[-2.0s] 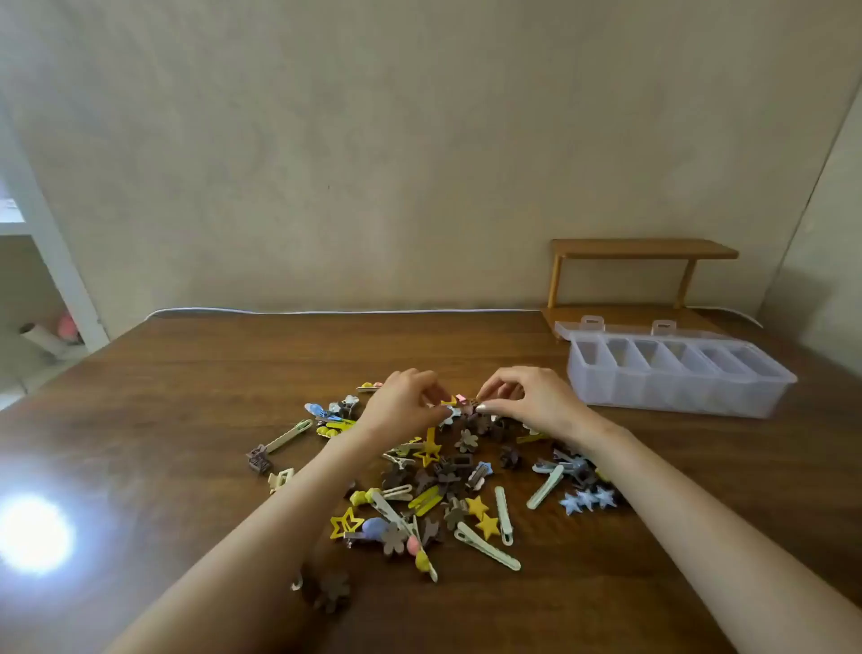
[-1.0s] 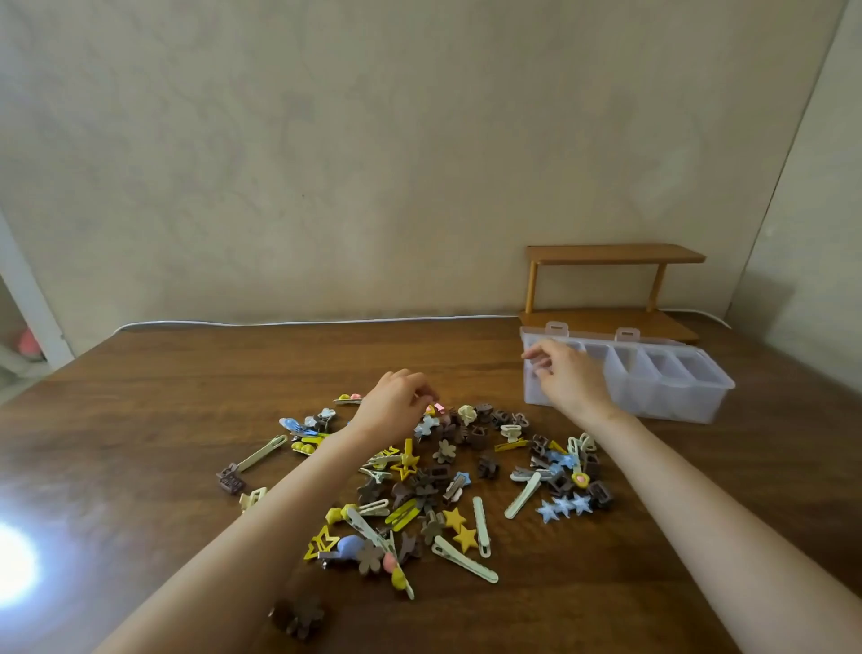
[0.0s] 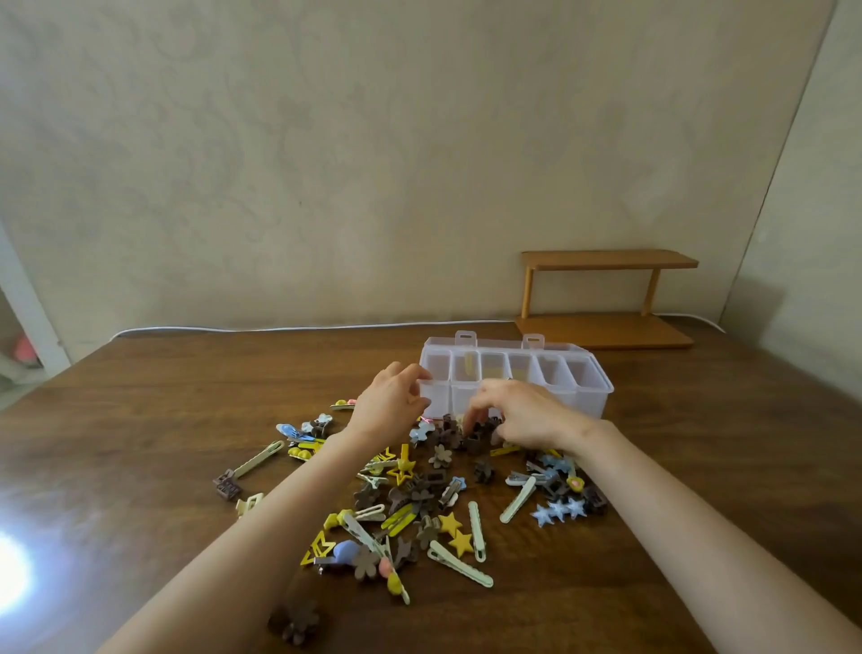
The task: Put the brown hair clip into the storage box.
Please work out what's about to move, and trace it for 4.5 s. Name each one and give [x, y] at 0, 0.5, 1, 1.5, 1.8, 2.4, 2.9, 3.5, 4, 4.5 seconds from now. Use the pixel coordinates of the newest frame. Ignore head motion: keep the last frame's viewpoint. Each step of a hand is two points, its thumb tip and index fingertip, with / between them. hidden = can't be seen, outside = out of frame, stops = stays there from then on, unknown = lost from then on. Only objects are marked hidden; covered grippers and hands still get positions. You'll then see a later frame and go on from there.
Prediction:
brown square claw clip: [478, 433] [475, 415] [458, 370] hidden hidden hidden hidden hidden hidden hidden
small dark brown claw clip: hidden hidden hidden [487, 428] [485, 426] [481, 394] [463, 352] hidden hidden hidden
small brown claw clip: hidden hidden [499, 427] [499, 427] [499, 427] [499, 427] [499, 427] [505, 427] [500, 403] [494, 393]
left hand: [430, 395]/[431, 374] [436, 389]/[431, 376] [464, 386]/[472, 351] [439, 351]/[430, 331] [440, 363]/[441, 358] [470, 402]/[470, 383] [464, 354]/[457, 346] [468, 347]/[473, 341] [475, 399]/[477, 393] [489, 404]/[484, 391]
right hand: [491, 432]/[461, 428] [476, 421]/[479, 411] [463, 365]/[466, 358] [499, 384]/[493, 385] [479, 413]/[474, 399] [482, 394]/[480, 391] [499, 405]/[498, 405] [483, 432]/[491, 420] [485, 420]/[487, 405] [497, 402]/[493, 379]

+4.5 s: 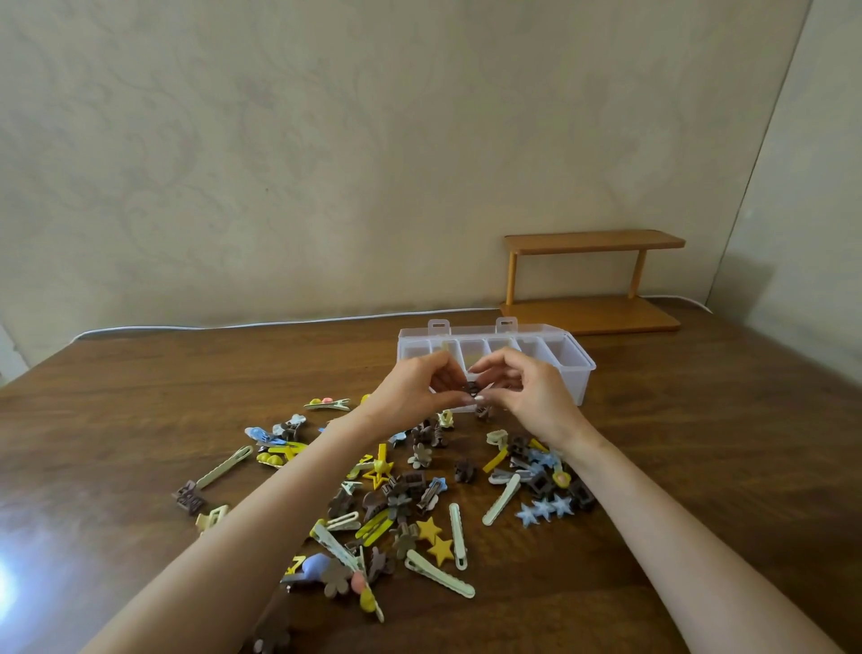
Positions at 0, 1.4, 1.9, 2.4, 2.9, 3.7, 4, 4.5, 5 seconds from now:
gray-brown claw clip: hidden hidden [436, 434] [435, 435] [459, 394] hidden hidden hidden hidden
gray-brown flower claw clip: hidden hidden hidden hidden [431, 422] [429, 419] [432, 401] [441, 381] [449, 361]
left hand: [471, 399]/[465, 384] [465, 394]/[474, 373] [457, 342]/[444, 332] [422, 362]/[424, 356] [427, 398]/[423, 392] [418, 415]/[421, 409] [422, 398]/[426, 391] [426, 382]/[427, 365] [429, 406]/[426, 393]
right hand: [479, 396]/[474, 372] [470, 390]/[484, 378] [449, 421]/[445, 407] [432, 438]/[430, 413] [464, 415]/[458, 383] [473, 368]/[465, 345] [466, 386]/[440, 372] [447, 388]/[449, 375] [445, 343]/[445, 329]

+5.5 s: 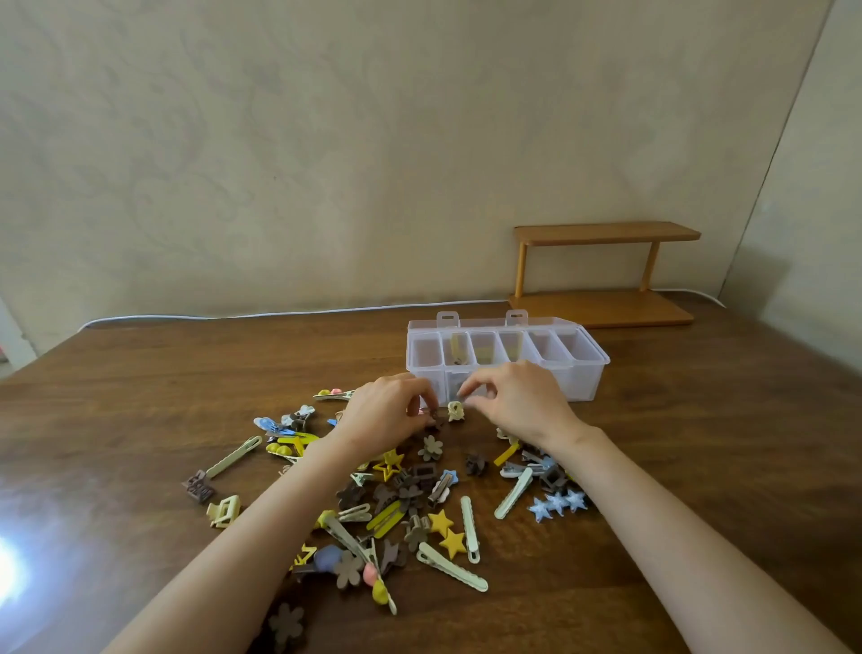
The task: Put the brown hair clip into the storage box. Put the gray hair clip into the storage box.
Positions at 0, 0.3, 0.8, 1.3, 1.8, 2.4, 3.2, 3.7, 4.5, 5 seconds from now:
cream flower claw clip: [455, 410] [454, 409] [466, 419] [474, 397] [504, 348] hidden hidden hidden hidden hidden
brown mini claw clip: [424, 419] [422, 421] [426, 423] [446, 365] hidden hidden hidden hidden hidden hidden
cream square claw clip: [506, 431] [506, 431] [506, 431] [506, 431] [506, 431] [506, 431] [492, 426] [491, 424] [491, 420] [488, 427]
left hand: [437, 412]/[438, 403] [424, 416]/[428, 407] [422, 419]/[436, 410] [447, 364]/[444, 356] [435, 339]/[437, 330] [443, 354]/[445, 351] [441, 431]/[430, 394] [433, 419]/[429, 380] [445, 428]/[445, 416] [471, 336]/[466, 321]
right hand: [463, 393]/[457, 391] [441, 407]/[447, 389] [469, 414]/[454, 403] [479, 392]/[468, 380] [508, 347]/[511, 335] [504, 334]/[497, 330] [484, 430]/[480, 416] [482, 426]/[480, 416] [487, 423]/[479, 414] [485, 427]/[486, 421]

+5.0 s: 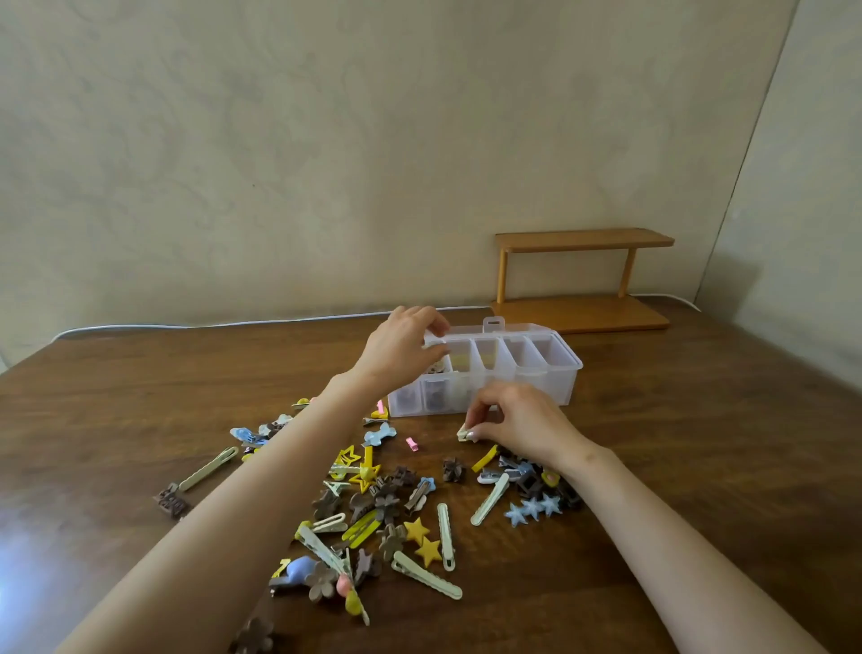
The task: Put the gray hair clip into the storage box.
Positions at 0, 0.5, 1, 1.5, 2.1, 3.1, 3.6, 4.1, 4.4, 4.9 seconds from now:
cream square claw clip: [466, 433] [461, 382] hidden hidden hidden hidden hidden hidden hidden hidden
gray flower claw clip: [507, 445] [507, 445] [507, 445] [508, 446] [488, 414] hidden hidden hidden hidden hidden
dark brown flower claw clip: [453, 471] [453, 471] [453, 471] [453, 471] [453, 471] [451, 445] [436, 400] [470, 338] hidden hidden
left hand: [450, 342]/[445, 327] [401, 370]/[399, 361] [399, 380]/[401, 369] [414, 400]/[414, 383] [416, 408]/[416, 388] [453, 449]/[449, 429] [434, 409]/[436, 389] [410, 390]/[415, 379] [413, 464]/[406, 449] [418, 459]/[413, 443]
right hand: [464, 433]/[464, 428] [462, 387]/[461, 368] [454, 359]/[449, 342] [495, 445]/[488, 429] [494, 418]/[468, 403] [474, 347]/[467, 332] [437, 397]/[447, 387] [469, 337]/[469, 320] [474, 342]/[469, 330] [473, 363]/[462, 357]

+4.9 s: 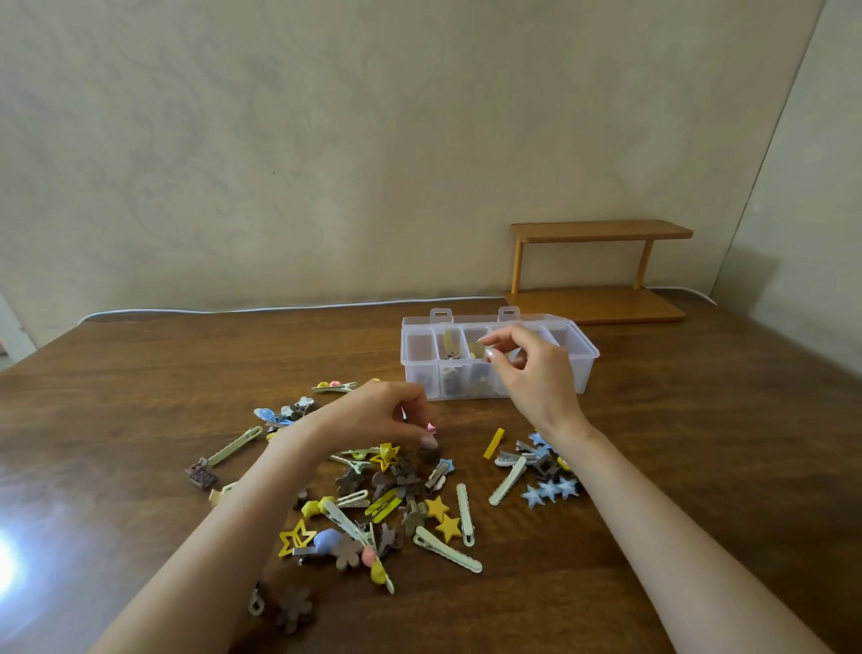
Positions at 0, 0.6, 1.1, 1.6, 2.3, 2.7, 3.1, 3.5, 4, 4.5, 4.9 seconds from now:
dark brown square claw clip: [427, 453] [416, 338] hidden hidden hidden hidden hidden hidden hidden hidden hidden
gray flower claw clip: hidden [407, 481] [407, 481] [404, 474] [445, 403] [465, 372] [494, 332] [485, 328] hidden hidden hidden
gray-brown flower claw clip: hidden hidden hidden hidden [411, 488] [415, 454] [421, 445] [422, 439] [425, 408] [431, 393] [476, 340]
left hand: [437, 441]/[432, 426] [421, 338]/[414, 327] [399, 346]/[392, 336] [390, 387]/[389, 379] [408, 489]/[416, 463] [414, 453]/[412, 440] [417, 440]/[418, 435] [418, 432]/[418, 424] [416, 405]/[416, 400] [421, 397]/[426, 388] [417, 397]/[429, 386]
right hand: [491, 350]/[481, 343] [481, 360]/[471, 352] [469, 366]/[460, 359] [396, 467]/[385, 456] [439, 395]/[438, 396] [471, 368]/[469, 364] [498, 327]/[499, 322] [489, 317]/[489, 309] [449, 392]/[424, 374] [438, 390]/[434, 383] [481, 343]/[479, 335]

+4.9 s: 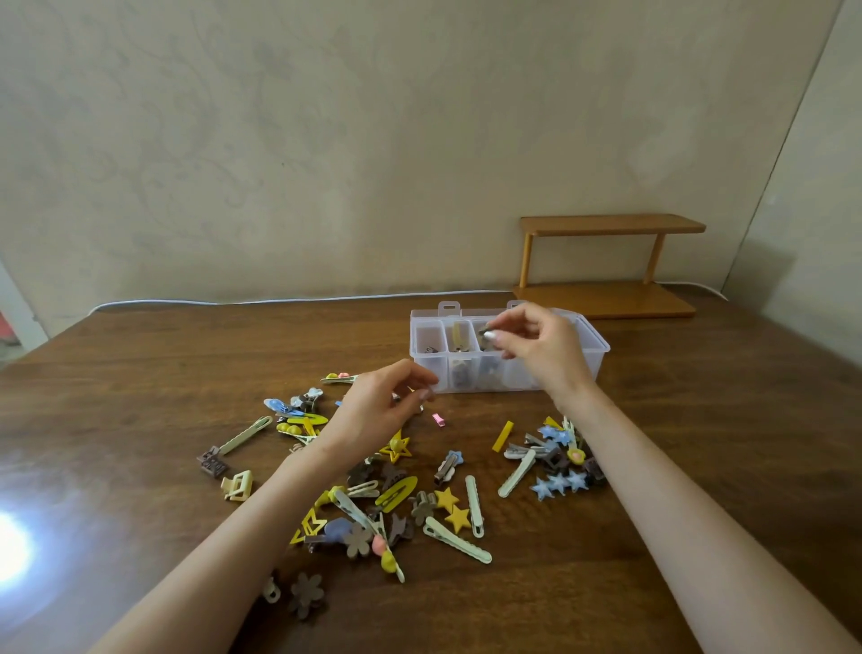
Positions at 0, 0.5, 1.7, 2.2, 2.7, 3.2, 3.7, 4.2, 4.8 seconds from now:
brown rectangular claw clip: [554, 460] [554, 460] [554, 460] [554, 460] [537, 447] [476, 370] hidden hidden hidden
brown square claw clip: hidden hidden hidden [579, 435] [562, 422] [559, 414] [554, 417] [549, 406] [436, 326]
left hand: [427, 389]/[439, 378] [421, 387]/[431, 376] [435, 404]/[444, 392] [500, 422]/[505, 412] [549, 459]/[553, 436] [477, 378]/[471, 358] [428, 318]/[425, 310] [545, 424]/[549, 390] [441, 329]/[430, 319]
right hand: [491, 336]/[489, 327] [524, 322]/[497, 321] [547, 361]/[525, 362] [579, 444]/[569, 428] [571, 431]/[550, 412] [559, 427]/[549, 406] [561, 425]/[544, 406] [556, 410]/[565, 399] [574, 411]/[553, 382]

